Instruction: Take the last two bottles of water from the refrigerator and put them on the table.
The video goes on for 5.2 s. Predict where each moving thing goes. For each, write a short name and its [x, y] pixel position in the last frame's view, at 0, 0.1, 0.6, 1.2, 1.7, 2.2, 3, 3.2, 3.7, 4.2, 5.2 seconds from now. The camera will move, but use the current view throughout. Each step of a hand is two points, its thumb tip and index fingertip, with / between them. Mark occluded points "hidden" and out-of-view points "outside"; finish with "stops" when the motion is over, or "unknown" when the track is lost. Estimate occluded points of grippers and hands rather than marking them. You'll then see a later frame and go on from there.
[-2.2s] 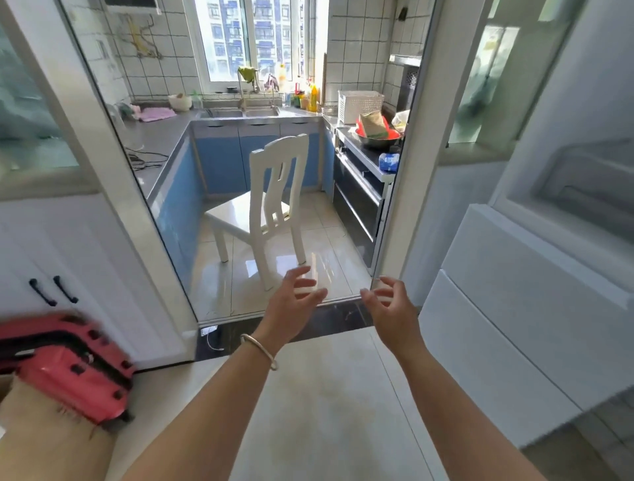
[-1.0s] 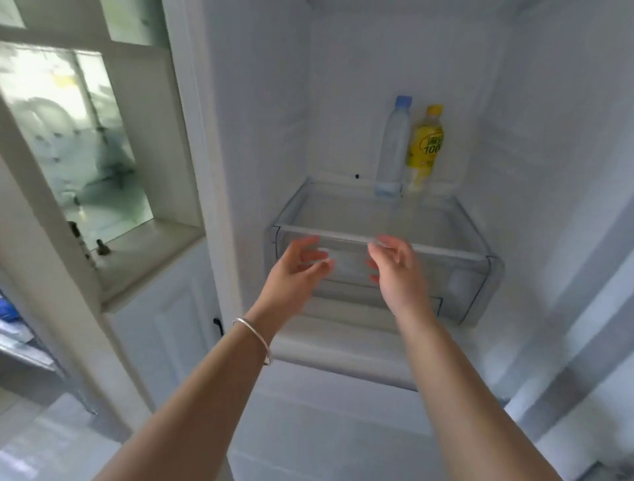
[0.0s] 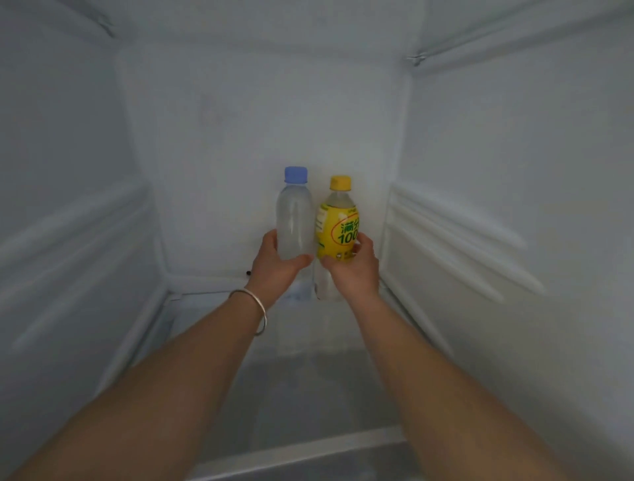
clear water bottle with blue cap: [295, 233] [294, 233] [295, 239] outside hidden hidden hidden hidden hidden outside outside
yellow-labeled bottle with yellow cap: [337, 236] [335, 236] [352, 237] outside hidden hidden hidden hidden hidden outside outside
left hand: [312, 255]/[286, 236] [319, 260]/[296, 249] [334, 257]/[305, 237] outside/[344, 463] unknown
right hand: [322, 255]/[344, 237] [317, 259]/[335, 245] [319, 249]/[330, 238] outside unknown

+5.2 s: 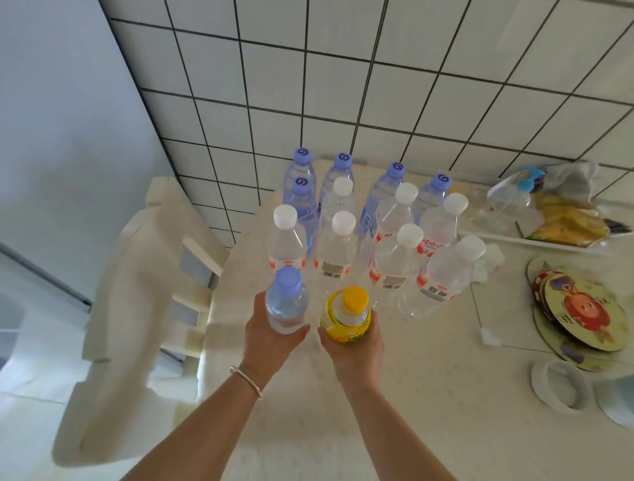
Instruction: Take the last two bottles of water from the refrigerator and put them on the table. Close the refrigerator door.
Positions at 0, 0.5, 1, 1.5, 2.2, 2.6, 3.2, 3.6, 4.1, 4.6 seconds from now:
left hand: [307, 329]/[277, 296] [309, 335]/[275, 293] [256, 421]/[208, 370] unknown
right hand: [315, 332]/[347, 309] [321, 337]/[352, 303] [311, 456]/[326, 365] unknown

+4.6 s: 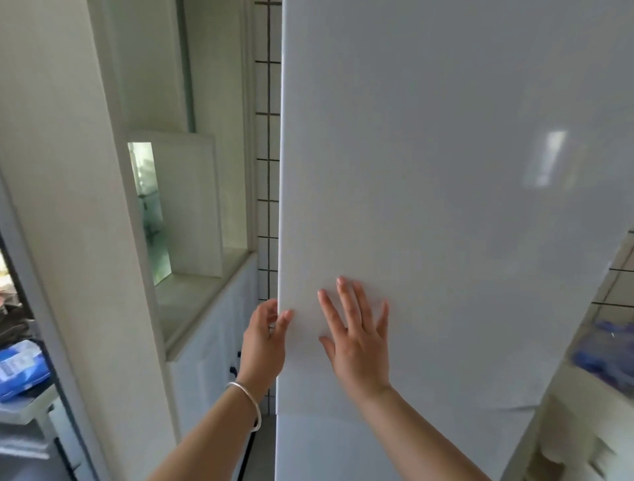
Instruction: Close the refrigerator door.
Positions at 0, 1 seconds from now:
left hand: [289, 309]/[289, 305] [288, 302]/[281, 293]
right hand: [326, 338]/[327, 288] [326, 318]/[325, 284]

